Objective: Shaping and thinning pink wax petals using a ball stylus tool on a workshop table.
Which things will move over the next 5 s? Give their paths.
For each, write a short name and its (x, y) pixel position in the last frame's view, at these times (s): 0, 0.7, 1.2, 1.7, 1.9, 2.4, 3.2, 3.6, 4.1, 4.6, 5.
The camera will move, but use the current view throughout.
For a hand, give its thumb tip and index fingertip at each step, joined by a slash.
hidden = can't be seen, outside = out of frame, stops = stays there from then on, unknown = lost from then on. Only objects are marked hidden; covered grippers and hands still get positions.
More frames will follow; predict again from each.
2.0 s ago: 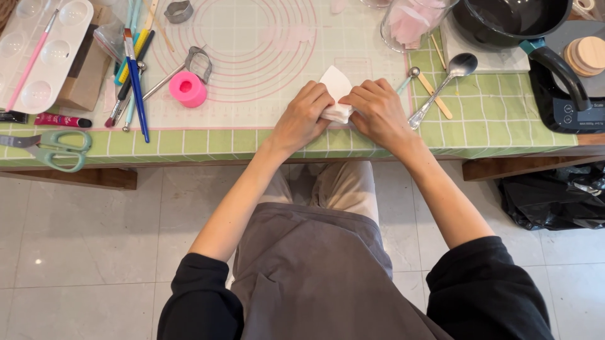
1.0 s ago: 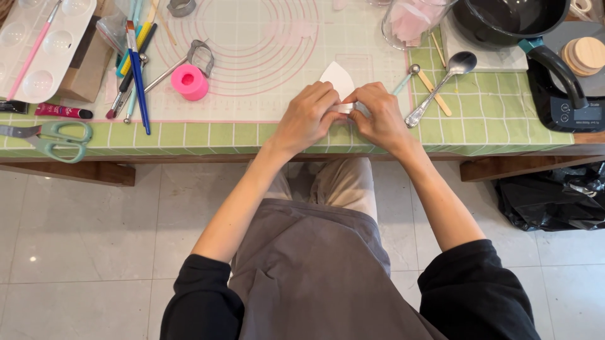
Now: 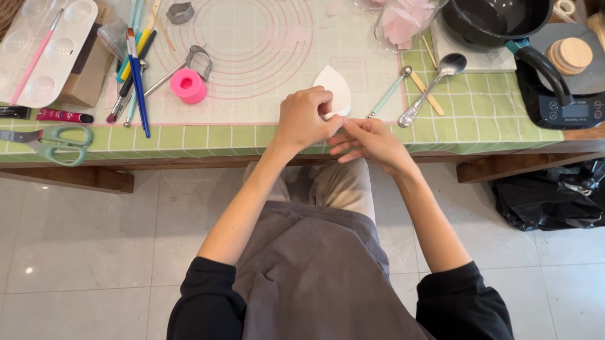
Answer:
white leaf-shaped veiner mold (top half): (334, 90) (246, 89) (246, 100) stops
teal ball stylus: (389, 93) (389, 93) (389, 93) (389, 93) (389, 93) (401, 80) (382, 135) (378, 128) (370, 134) (369, 126) (369, 131)
pink wax petal: hidden (336, 114) (336, 117) (360, 94) (381, 109) (424, 139) (401, 132) (396, 131) (393, 134) stops
left hand: (338, 116)/(322, 116) (280, 129)/(269, 112) (335, 122)/(330, 119) (357, 104)/(357, 98) (395, 145)/(391, 126) (385, 94)/(382, 94) (372, 142)/(362, 140) (367, 134)/(354, 142) (360, 137)/(351, 139) stops
right hand: (345, 120)/(332, 132) (339, 134)/(333, 122) (339, 134)/(336, 130) (409, 92)/(359, 86) (413, 102)/(372, 89) (459, 109)/(425, 89) (445, 103)/(393, 87) (438, 99)/(387, 91) (436, 101)/(393, 96) (433, 100)/(386, 98) (428, 102)/(389, 92)

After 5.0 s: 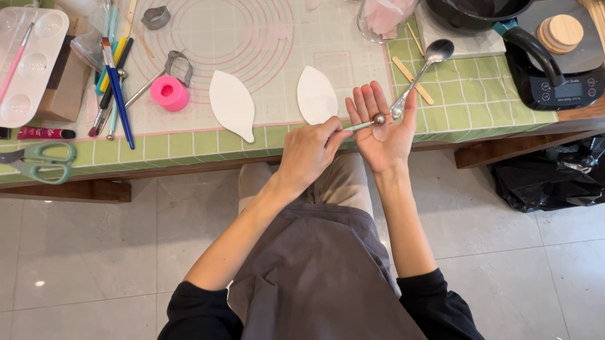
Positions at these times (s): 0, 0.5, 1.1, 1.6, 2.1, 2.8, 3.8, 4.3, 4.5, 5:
teal ball stylus: (354, 127) (359, 123) (365, 141) (351, 72) (381, 95) stops
pink wax petal: (381, 128) (385, 126) (386, 124) (405, 121) (400, 114) (343, 108) (313, 122) (292, 117) (283, 108) (235, 16)
left hand: (349, 133)/(337, 133) (349, 129)/(342, 133) (359, 148)/(350, 150) (348, 82)/(338, 82) (389, 89)/(383, 81) (323, 96)/(326, 87) (301, 111)/(301, 110) (279, 106)/(281, 102) (269, 100)/(272, 96) outside
right hand: (417, 91)/(375, 84) (425, 88)/(371, 80) (431, 91)/(373, 76) (447, 91)/(403, 68) (448, 84)/(400, 58) (348, 103)/(332, 103) (311, 117)/(301, 121) (299, 105)/(280, 115) (288, 118)/(278, 117) (343, 78)/(338, 70)

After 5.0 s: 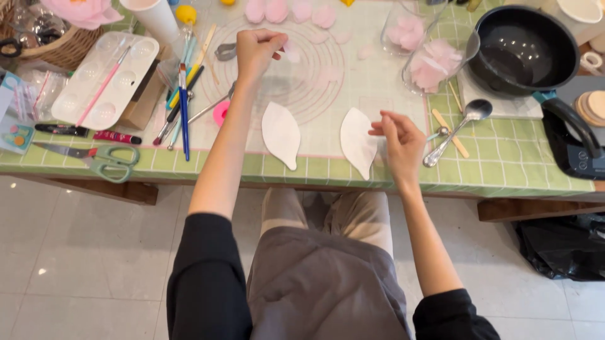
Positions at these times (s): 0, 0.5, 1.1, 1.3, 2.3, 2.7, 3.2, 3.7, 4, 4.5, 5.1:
white leaf-shaped veiner mold (top half): (281, 134) (281, 134) (281, 134) (281, 134) (281, 134) (281, 134) (281, 134) (281, 134) (282, 125) (354, 136) (355, 138)
pink wax petal: (291, 52) (313, 33) stops
pink wax petal: hidden hidden hidden hidden (302, 67) (352, 141) (354, 155) (356, 155) (356, 155) hidden hidden
left hand: (284, 36)/(286, 36) (295, 52)/(304, 51) (296, 65)/(304, 64) (296, 68)/(302, 65) (306, 57)/(303, 54) (356, 138)/(354, 124) (355, 142)/(350, 130) (260, 116)/(254, 110) (274, 115)/(264, 107) (345, 134)/(334, 125) (348, 138)/(335, 129)
right hand: (387, 119)/(382, 111) (373, 122)/(370, 117) (373, 121)/(369, 116) (373, 121)/(369, 116) (383, 122)/(377, 117) (382, 159)/(379, 148) (363, 180)/(358, 169) (366, 178)/(363, 167) (385, 134)/(381, 124) (373, 133)/(373, 130) (371, 136)/(375, 133)

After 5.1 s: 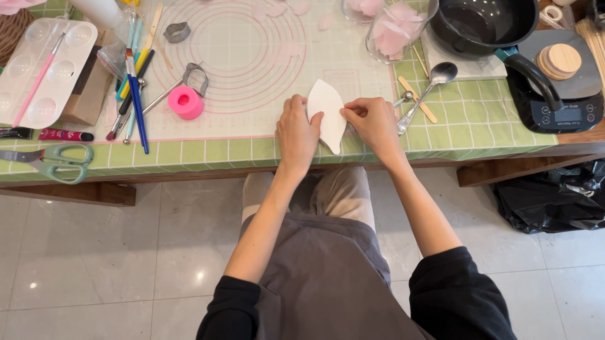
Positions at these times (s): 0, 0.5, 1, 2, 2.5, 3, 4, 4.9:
left hand: (320, 115)/(306, 107) (324, 152)/(330, 146) (328, 145)/(328, 136) (336, 145)/(327, 130) (329, 128)/(332, 124) (334, 144)/(327, 116) (326, 132)/(325, 119) (330, 130)/(324, 118)
right hand: (343, 112)/(347, 108) (350, 143)/(338, 134) (341, 143)/(338, 132) (346, 134)/(338, 126) (340, 136)/(339, 120) (349, 123)/(340, 116) (349, 124)/(338, 114) (346, 124)/(333, 112)

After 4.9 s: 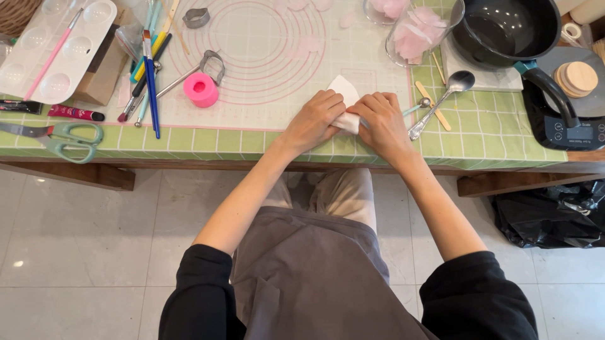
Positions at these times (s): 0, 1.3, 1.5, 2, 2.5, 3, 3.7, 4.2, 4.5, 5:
white leaf-shaped veiner mold (top half): (345, 100) (346, 96) (346, 96) (342, 90) (350, 97) (345, 99) (266, 78) (273, 103) stops
white leaf-shaped veiner mold (bottom half): (346, 127) (349, 124) hidden hidden hidden hidden (341, 108) stops
pink wax petal: hidden hidden hidden hidden hidden hidden (346, 117) (342, 123) (339, 121) (385, 138)
left hand: (345, 128)/(340, 115) (341, 119)/(339, 116) (349, 124)/(342, 118) (358, 117)/(341, 111) (356, 111)/(337, 118) (354, 146)/(340, 122) (279, 87)/(272, 83) (342, 135)/(339, 122) (340, 121)/(338, 118) (395, 161)/(405, 149)
right hand: (362, 122)/(351, 110) (350, 131)/(353, 114) (354, 118)/(355, 112) (351, 118)/(352, 109) (360, 119)/(343, 127) (352, 142)/(341, 130) (350, 139)/(342, 128) (345, 139)/(338, 133) (346, 143)/(343, 138) (441, 131)/(404, 103)

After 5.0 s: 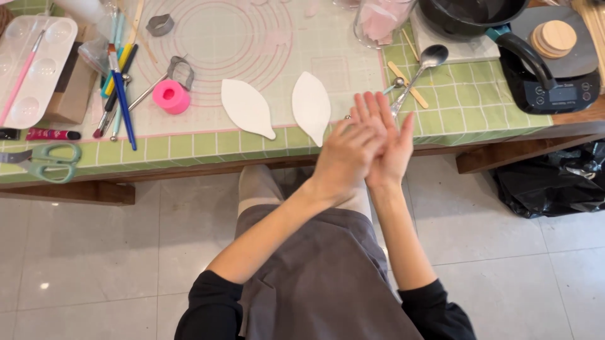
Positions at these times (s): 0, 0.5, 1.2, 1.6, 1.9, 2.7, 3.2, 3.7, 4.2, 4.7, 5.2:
teal ball stylus: (388, 91) (388, 92) (348, 139) (339, 138) (341, 141) (342, 145) (340, 135) (333, 148) (319, 152) (311, 144) (338, 84)
pink wax petal: (366, 127) (414, 137) (374, 131) (366, 133) (367, 132) (372, 137) (371, 134) (359, 132) (344, 131) (342, 131) (384, 122)
left hand: (374, 150)/(381, 136) (372, 104)/(374, 95) (344, 145)/(335, 146) (334, 143)/(331, 144) (340, 147)/(329, 145) (339, 148)/(331, 146) (335, 136)/(324, 148) (326, 153)/(322, 156) (316, 159)/(308, 160) (308, 147)/(304, 146) (337, 88)/(330, 93)
right hand: (416, 114)/(378, 90) (459, 119)/(429, 97) (404, 101)/(372, 88) (400, 105)/(356, 94) (401, 108)/(359, 95) (409, 115)/(380, 99) (403, 110)/(372, 98) (393, 104)/(357, 90) (367, 99)/(333, 91) (363, 102)/(327, 93) (393, 110)/(387, 85)

